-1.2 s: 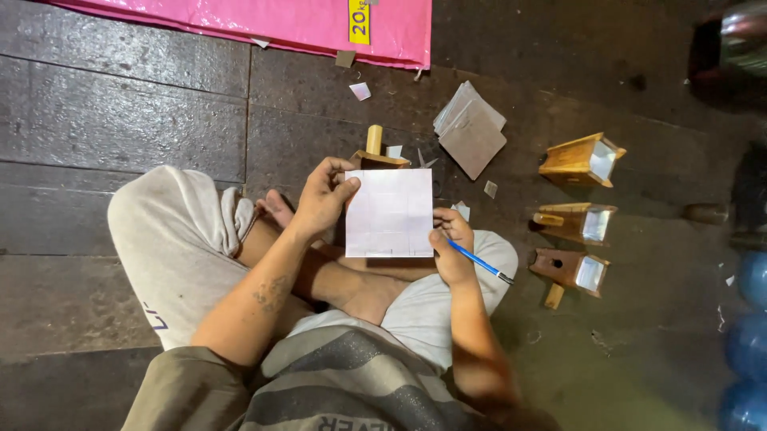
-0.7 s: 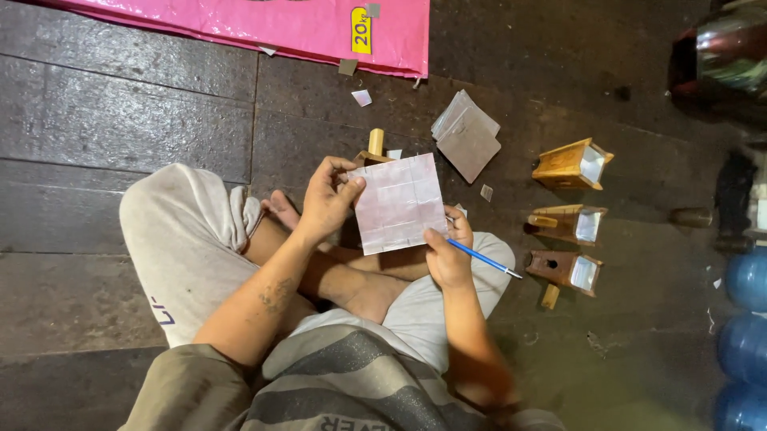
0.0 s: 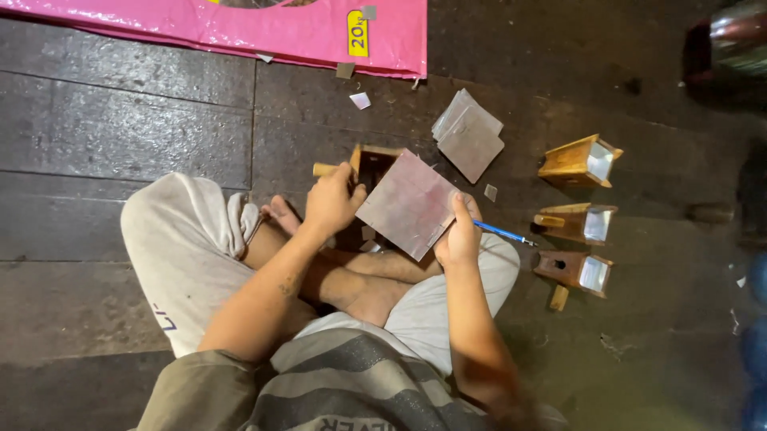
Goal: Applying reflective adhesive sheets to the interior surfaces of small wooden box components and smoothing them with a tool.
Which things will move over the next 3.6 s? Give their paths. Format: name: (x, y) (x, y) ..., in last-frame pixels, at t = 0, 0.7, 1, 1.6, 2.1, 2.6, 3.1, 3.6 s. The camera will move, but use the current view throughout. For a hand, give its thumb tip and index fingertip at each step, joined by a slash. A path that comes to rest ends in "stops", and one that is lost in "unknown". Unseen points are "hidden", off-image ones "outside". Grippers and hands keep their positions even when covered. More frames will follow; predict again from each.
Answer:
square reflective adhesive sheet: (410, 205) (388, 211) (379, 209) stops
blue pen-shaped tool: (502, 232) (474, 203) (449, 197) (458, 200) stops
left hand: (362, 188)/(351, 184) (353, 173)/(352, 166) (363, 184)/(356, 159) (362, 182)/(359, 164) (360, 184)/(356, 166) stops
right hand: (459, 193)/(455, 200) (419, 185)/(421, 191) (404, 186)/(410, 182) stops

